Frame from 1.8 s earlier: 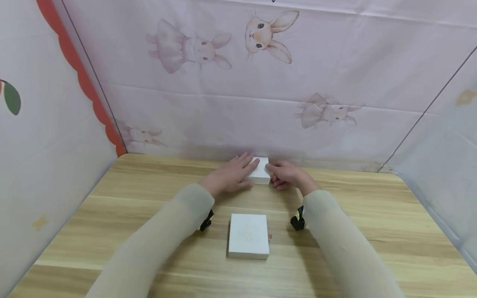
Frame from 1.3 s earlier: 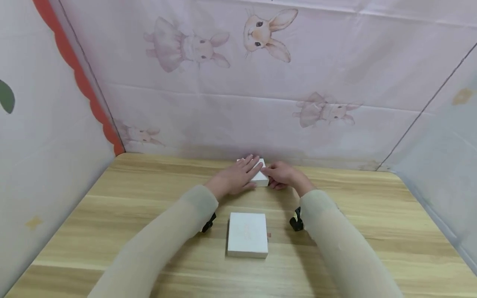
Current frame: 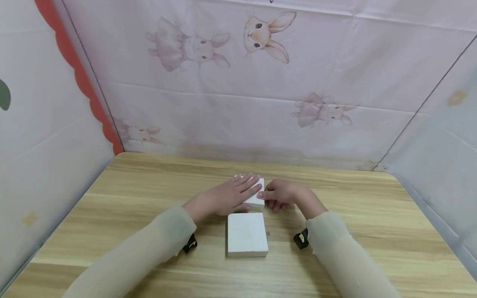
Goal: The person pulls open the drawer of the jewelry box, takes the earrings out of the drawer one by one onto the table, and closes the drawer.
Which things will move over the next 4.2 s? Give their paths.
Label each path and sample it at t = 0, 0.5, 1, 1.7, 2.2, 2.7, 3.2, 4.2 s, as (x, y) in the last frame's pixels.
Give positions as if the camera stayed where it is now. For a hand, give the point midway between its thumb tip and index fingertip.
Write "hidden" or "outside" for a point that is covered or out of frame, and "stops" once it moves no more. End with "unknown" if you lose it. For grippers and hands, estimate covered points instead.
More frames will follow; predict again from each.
right hand: (259, 199) (261, 203) (265, 202) (264, 202) (264, 202) (265, 202) stops

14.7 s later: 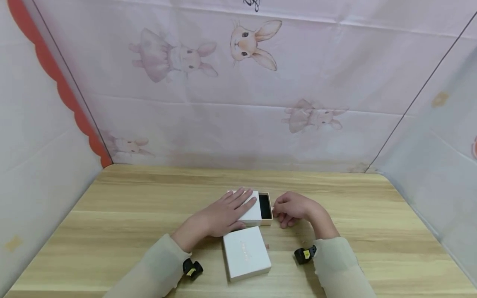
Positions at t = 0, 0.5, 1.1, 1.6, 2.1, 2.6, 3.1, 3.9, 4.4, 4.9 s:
right hand: (271, 212) (272, 212) (274, 212) (276, 212) (277, 212) (278, 212) stops

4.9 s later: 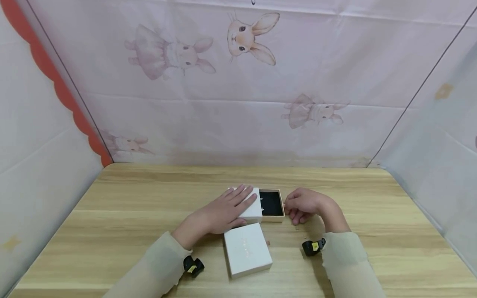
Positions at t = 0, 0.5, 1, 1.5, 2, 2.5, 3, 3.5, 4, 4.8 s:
right hand: (283, 209) (284, 210) (284, 211) (281, 196) (263, 192) (260, 197) (260, 201) stops

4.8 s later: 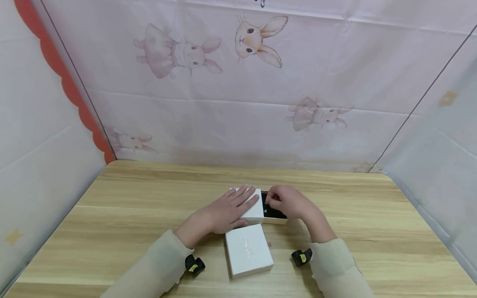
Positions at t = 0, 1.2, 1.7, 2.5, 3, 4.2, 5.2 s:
small silver earring: (267, 201) (283, 194) (289, 193) (294, 198) (293, 201) stops
right hand: (265, 202) (280, 192) (287, 194) (292, 198) (293, 202) (295, 204) (294, 200)

